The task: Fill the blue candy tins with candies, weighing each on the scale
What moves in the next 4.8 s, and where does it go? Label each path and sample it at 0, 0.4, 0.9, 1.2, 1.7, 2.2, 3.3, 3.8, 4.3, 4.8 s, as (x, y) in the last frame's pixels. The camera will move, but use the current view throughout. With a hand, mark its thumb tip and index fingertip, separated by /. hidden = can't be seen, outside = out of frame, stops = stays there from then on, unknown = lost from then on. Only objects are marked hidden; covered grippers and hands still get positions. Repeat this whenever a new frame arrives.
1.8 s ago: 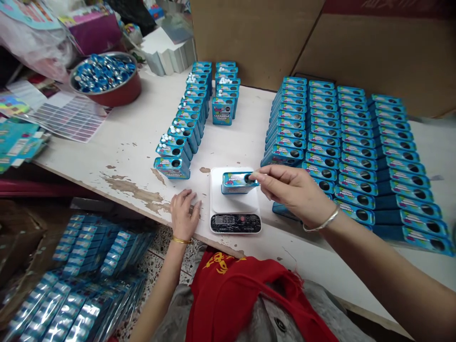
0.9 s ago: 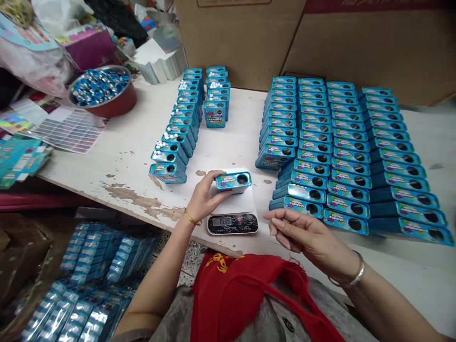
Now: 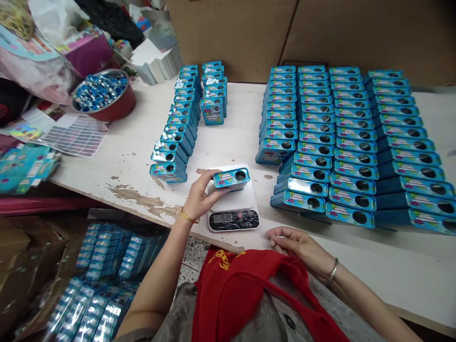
blue candy tin: (232, 179) (230, 179) (231, 180) (271, 158) stops
blue candy tin: (212, 111) (212, 111) (212, 111) (212, 111) (212, 111) (212, 111) (213, 108) (235, 176) (228, 180) (228, 180)
left hand: (228, 191)/(224, 172) (204, 183)/(198, 158) (230, 192)/(230, 172) (219, 190)/(212, 163) (204, 187)/(200, 168) (228, 195)/(222, 167) (214, 108)/(213, 109) (239, 182)/(233, 179) (195, 197)/(192, 197) (193, 206)/(192, 205)
right hand: (272, 236)/(268, 237) (273, 236)/(268, 237) (272, 235)/(268, 236) (273, 235)/(268, 236) (272, 237)/(268, 238) (270, 234)/(268, 240) (270, 227)/(264, 233) (277, 236)/(270, 236) (277, 250)/(271, 249) (241, 180)/(242, 184)

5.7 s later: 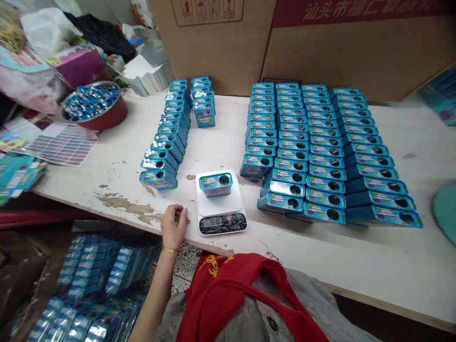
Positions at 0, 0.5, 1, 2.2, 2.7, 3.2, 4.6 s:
blue candy tin: (216, 184) (216, 184) (216, 184) (216, 184) (216, 184) (229, 198) (227, 196)
left hand: (185, 210)/(183, 209) (186, 210)/(184, 209) (187, 211)/(184, 210) (187, 212)/(186, 213) (187, 209)/(184, 205) (218, 195)/(223, 182) (219, 197)/(225, 183)

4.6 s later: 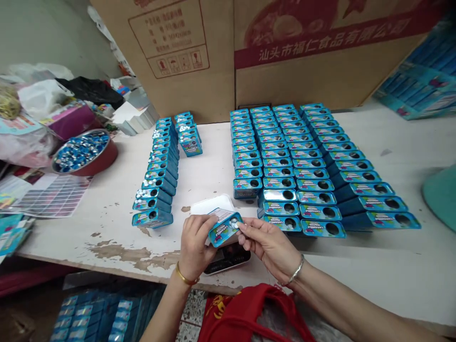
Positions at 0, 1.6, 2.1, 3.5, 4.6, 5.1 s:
blue candy tin: (225, 230) (240, 198) stops
blue candy tin: (191, 144) (188, 145) (202, 213) (196, 215) stops
left hand: (218, 234)/(220, 219) (193, 145)/(193, 143) (203, 214)/(201, 218) (179, 247)/(175, 235) unknown
right hand: (236, 224)/(237, 225) (235, 248)/(239, 255) (244, 270)/(241, 267) (195, 217)/(191, 213) outside outside

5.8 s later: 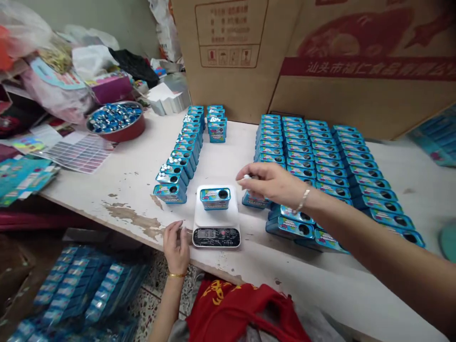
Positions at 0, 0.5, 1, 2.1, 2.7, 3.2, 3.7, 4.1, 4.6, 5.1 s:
blue candy tin: (215, 198) (215, 198) (215, 198) (241, 203) (258, 208) stops
blue candy tin: (217, 132) (217, 132) (217, 132) (217, 132) (217, 132) (220, 131) (220, 200) (216, 201) stops
handful of small white candies: (248, 177) (226, 190) (252, 194) (265, 262) (267, 256) (268, 252) (275, 271) (274, 273) (240, 198) hidden
left hand: (184, 230)/(184, 222) (185, 230)/(183, 223) (182, 232)/(183, 225) (239, 207)/(242, 193) (250, 162)/(248, 144) (223, 132)/(222, 133) (225, 203)/(223, 200) (185, 213)/(183, 211) (180, 231)/(179, 232) (179, 230)/(178, 230)
right hand: (236, 183)/(236, 184) (223, 196)/(218, 196) (245, 187)/(246, 191) (255, 251)/(253, 256) unknown

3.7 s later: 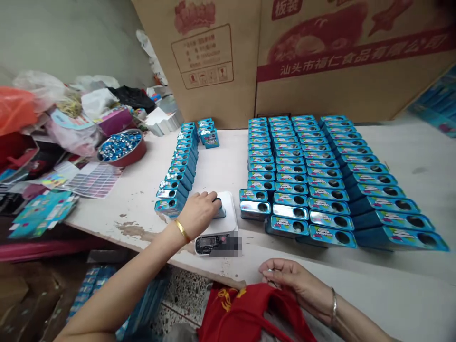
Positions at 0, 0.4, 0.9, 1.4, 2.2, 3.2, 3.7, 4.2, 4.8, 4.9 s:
handful of small white candies: (271, 274) (269, 275) (226, 206) hidden hidden hidden hidden hidden hidden hidden
left hand: (218, 211)/(217, 209) (181, 225)/(180, 224) (183, 242)/(183, 243) (183, 241)/(183, 241) (183, 241)/(184, 242) (183, 239)/(182, 241) (184, 238)/(183, 240) (183, 239)/(182, 240) (212, 221)/(203, 199) (219, 217)/(218, 201)
right hand: (264, 272)/(262, 273) (260, 278)/(260, 277) (214, 212)/(219, 215) (215, 208)/(210, 206) (223, 201)/(226, 200) unknown

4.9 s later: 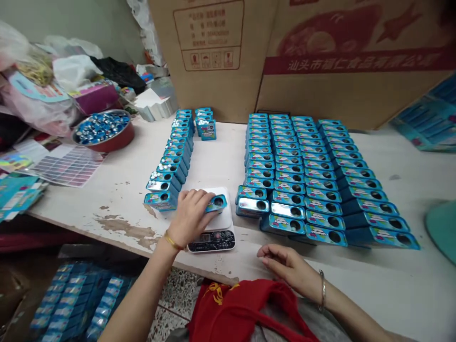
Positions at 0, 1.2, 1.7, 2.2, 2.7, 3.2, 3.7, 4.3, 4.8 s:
blue candy tin: (213, 203) (250, 220) stops
blue candy tin: (207, 130) (205, 127) (215, 199) (208, 206) stops
left hand: (218, 215)/(217, 197) (208, 126)/(209, 127) (214, 200)/(211, 203) (183, 205)/(179, 200) (177, 223)/(176, 214) (193, 213)/(195, 205) (193, 211)/(199, 201) (201, 204)/(206, 203) (207, 208)/(214, 202)

